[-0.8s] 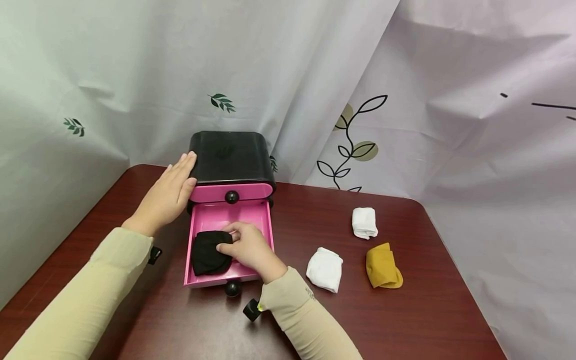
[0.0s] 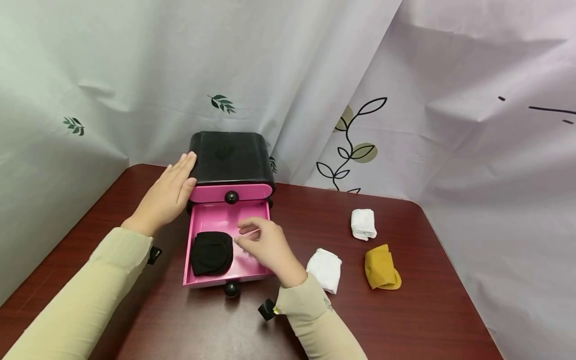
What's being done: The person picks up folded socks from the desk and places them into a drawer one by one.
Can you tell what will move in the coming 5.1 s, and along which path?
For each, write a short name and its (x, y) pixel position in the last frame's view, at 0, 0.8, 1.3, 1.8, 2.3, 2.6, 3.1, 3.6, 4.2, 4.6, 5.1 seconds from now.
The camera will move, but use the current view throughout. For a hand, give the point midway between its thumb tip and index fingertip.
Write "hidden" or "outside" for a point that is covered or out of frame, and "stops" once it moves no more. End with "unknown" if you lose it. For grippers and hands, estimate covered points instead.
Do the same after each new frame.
folded white sock: (324, 270) (324, 270) (324, 270) (323, 272) (323, 271) (324, 269) (320, 263) (315, 253) (298, 240) (275, 236) (254, 242)
right hand: (230, 235) (300, 239) (327, 249) (330, 273) (328, 267) (326, 263) (322, 257) (317, 249) (301, 235) (278, 229) (255, 231)

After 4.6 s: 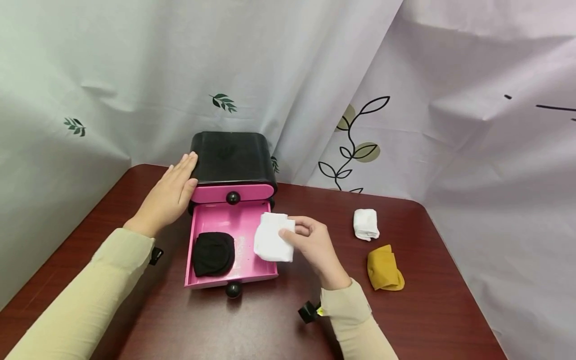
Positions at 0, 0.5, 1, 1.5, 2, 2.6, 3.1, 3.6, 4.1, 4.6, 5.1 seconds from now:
folded white sock: (275, 237) (255, 243) (250, 247) stops
right hand: (279, 229) (256, 232) (250, 235) (254, 234) (256, 238) (259, 248) (247, 283) (233, 306) (221, 305) (221, 304) (221, 295)

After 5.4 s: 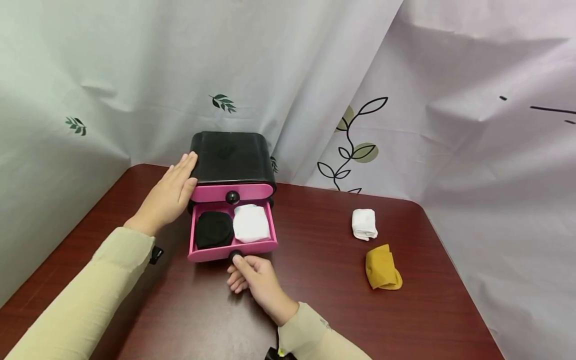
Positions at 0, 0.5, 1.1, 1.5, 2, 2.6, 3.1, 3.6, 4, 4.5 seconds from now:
pink drawer with black knob: (233, 234) (232, 227) (232, 215) (232, 209) stops
pink drawer with black knob: hidden hidden hidden (228, 224) (228, 224) (228, 224) (231, 225) (231, 232) (232, 239) (231, 244)
right hand: (224, 269) (222, 252) (224, 230) (222, 222) (225, 226) (226, 234) (225, 235) (224, 248) (225, 263) (225, 276)

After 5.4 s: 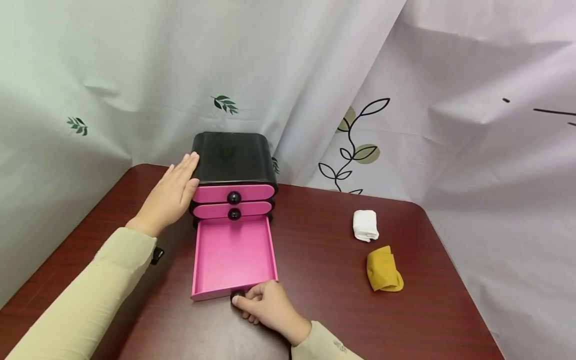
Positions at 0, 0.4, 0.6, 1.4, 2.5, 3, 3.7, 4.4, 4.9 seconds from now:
folded mustard yellow sock: (383, 270) (383, 270) (383, 270) (383, 270) (383, 268) (380, 267) (366, 257) (344, 243) (322, 237)
right hand: (231, 311) (244, 303) (268, 278) (359, 246) (382, 274) (379, 272) (367, 259) (345, 243) (323, 238)

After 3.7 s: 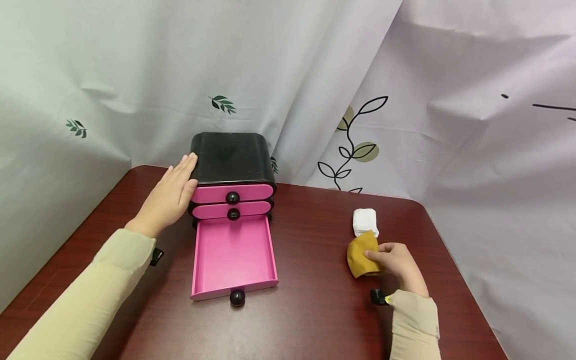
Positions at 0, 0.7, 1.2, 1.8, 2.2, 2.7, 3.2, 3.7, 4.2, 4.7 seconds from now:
folded mustard yellow sock: (364, 255) (341, 241) (319, 236) (276, 238) (251, 243) (234, 250) (221, 256) stops
right hand: (366, 257) (344, 241) (321, 237) (279, 238) (254, 242) (234, 249) (222, 255) (218, 255) (226, 250) (258, 239)

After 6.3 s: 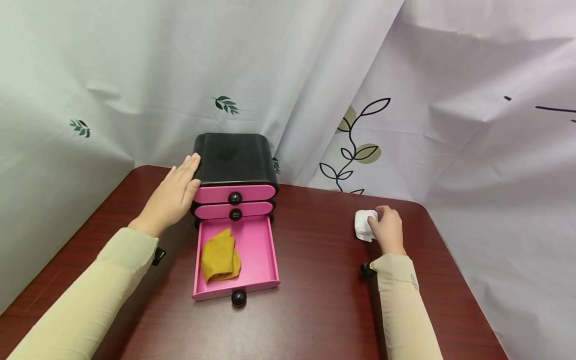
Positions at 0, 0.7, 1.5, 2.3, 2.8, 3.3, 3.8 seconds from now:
folded white sock: (364, 225) (364, 225) (358, 227) (336, 227) (319, 227) (291, 234) (262, 243)
right hand: (374, 214) (366, 228) (358, 230) unknown

